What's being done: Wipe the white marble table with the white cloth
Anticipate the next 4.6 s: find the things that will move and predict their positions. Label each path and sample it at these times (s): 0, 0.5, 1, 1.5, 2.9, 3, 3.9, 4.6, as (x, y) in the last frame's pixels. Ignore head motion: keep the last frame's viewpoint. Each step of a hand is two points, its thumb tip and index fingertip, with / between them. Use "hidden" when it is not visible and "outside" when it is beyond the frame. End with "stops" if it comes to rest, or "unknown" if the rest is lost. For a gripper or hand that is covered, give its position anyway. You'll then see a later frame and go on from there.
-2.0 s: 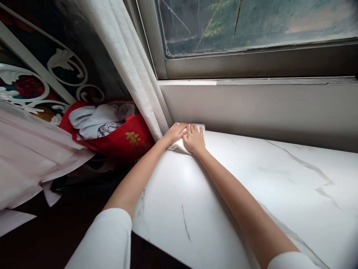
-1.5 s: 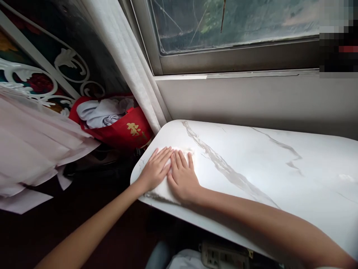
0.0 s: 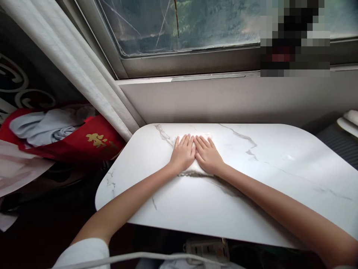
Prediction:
white cloth: (195, 159) (228, 208) (218, 133) (242, 146) (278, 135) (287, 137) (333, 223) (258, 134)
left hand: (194, 147)/(193, 137) (230, 194)/(230, 173) (218, 126)/(219, 120) (245, 136)/(244, 129) (281, 128)/(277, 120) (291, 130)/(285, 122) (341, 214)/(329, 186) (261, 126)/(259, 119)
right hand: (196, 152)/(194, 139) (229, 200)/(228, 175) (221, 127)/(219, 120) (247, 140)/(243, 130) (282, 129)/(275, 121) (291, 131)/(283, 123) (336, 215)/(335, 187) (264, 127)/(259, 120)

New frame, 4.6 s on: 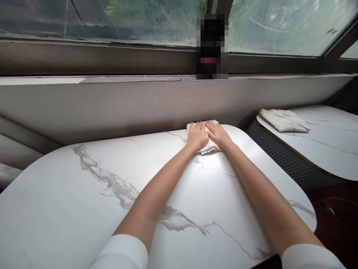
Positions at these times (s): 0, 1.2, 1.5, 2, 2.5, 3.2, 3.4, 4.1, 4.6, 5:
white cloth: (206, 137) (188, 199) (177, 149) (175, 138) (179, 215) (154, 242) (143, 174) (133, 164) outside (85, 211)
left hand: (206, 130)/(204, 123) (186, 181)/(187, 161) (173, 137)/(174, 130) (172, 128)/(174, 126) (178, 192)/(180, 171) (151, 218)/(154, 188) (140, 159)/(142, 147) (130, 152)/(133, 141) outside/(88, 240) (82, 193)/(93, 172)
right hand: (208, 131)/(204, 124) (188, 188)/(183, 166) (176, 142)/(174, 132) (175, 132)/(173, 126) (181, 201)/(176, 177) (155, 227)/(148, 195) (141, 168)/(140, 151) (131, 159)/(132, 144) outside/(68, 266) (75, 203)/(88, 175)

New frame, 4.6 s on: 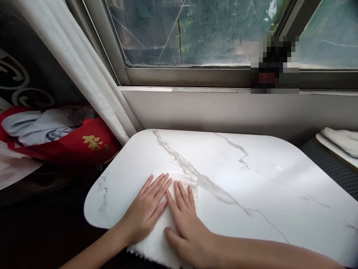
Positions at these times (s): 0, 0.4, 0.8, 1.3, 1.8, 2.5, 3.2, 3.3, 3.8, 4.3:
white cloth: (165, 220) (163, 168) (164, 139) (154, 158) (125, 198) (149, 139) (128, 213) (132, 209) (169, 141) (172, 151)
left hand: (166, 201)/(175, 180) (163, 157)/(167, 147) (164, 131)/(166, 127) (154, 148)/(159, 141) (122, 177)/(130, 166) (148, 132)/(151, 127) (125, 194)/(134, 178) (130, 190)/(138, 175) (167, 134)/(169, 129) (171, 143)/(174, 136)
right hand: (167, 229)/(167, 188) (163, 160)/(166, 147) (163, 133)/(167, 126) (153, 152)/(158, 141) (116, 189)/(125, 168) (148, 134)/(151, 128) (122, 216)/(128, 185) (127, 207)/(135, 178) (169, 135)/(171, 129) (173, 144)/(176, 135)

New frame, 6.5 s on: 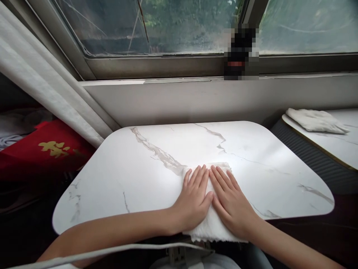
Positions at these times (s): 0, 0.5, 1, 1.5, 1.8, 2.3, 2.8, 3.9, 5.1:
white cloth: (210, 202) (202, 136) (209, 140) (242, 198) (233, 173) (224, 133) (248, 160) (253, 133) (287, 189)
left hand: (212, 190)/(211, 170) (202, 129)/(202, 123) (208, 132)/(207, 126) (246, 192)/(240, 168) (233, 163)/(231, 149) (223, 126)/(221, 120) (250, 152)/(242, 139) (255, 127)/(249, 120) (291, 183)/(282, 163)
right hand: (212, 193)/(210, 170) (204, 130)/(202, 123) (210, 134)/(208, 126) (242, 191)/(238, 169) (235, 163)/(229, 148) (227, 126)/(222, 120) (250, 152)/(242, 140) (256, 127)/(248, 121) (290, 181)/(283, 160)

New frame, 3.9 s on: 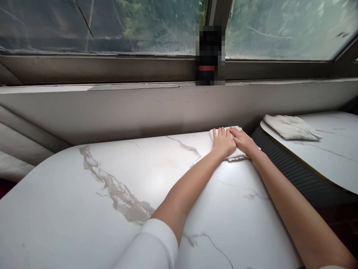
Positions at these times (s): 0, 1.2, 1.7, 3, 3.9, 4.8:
white cloth: (232, 144) (270, 227) (214, 145) (207, 249) (178, 146) (143, 266)
left hand: (232, 138)/(227, 129) (274, 219)/(262, 188) (214, 140)/(212, 131) (214, 237)/(214, 201) (175, 139)/(177, 132) (144, 238)/(150, 205)
right hand: (234, 138)/(226, 130) (272, 213)/(263, 185) (217, 140)/(213, 132) (214, 232)/(209, 205) (179, 142)/(178, 133) (141, 249)/(141, 208)

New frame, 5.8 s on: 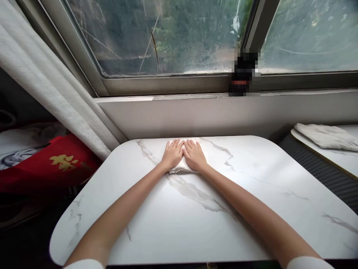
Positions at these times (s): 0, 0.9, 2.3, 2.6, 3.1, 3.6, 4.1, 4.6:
white cloth: (183, 158) (161, 168) (99, 212) (125, 161) (129, 157) (101, 237) (128, 177) (155, 148)
left hand: (182, 149)/(184, 142) (162, 157)/(164, 148) (99, 196)/(108, 177) (125, 152)/(130, 145) (126, 150)/(131, 142) (103, 219)/(111, 195) (127, 167)/(134, 156) (154, 142)/(157, 136)
right hand: (184, 150)/(184, 142) (159, 163)/(162, 148) (87, 210)/(101, 182) (122, 154)/(129, 144) (124, 153)/(131, 142) (93, 238)/(105, 199) (127, 166)/(131, 155) (156, 142)/(157, 135)

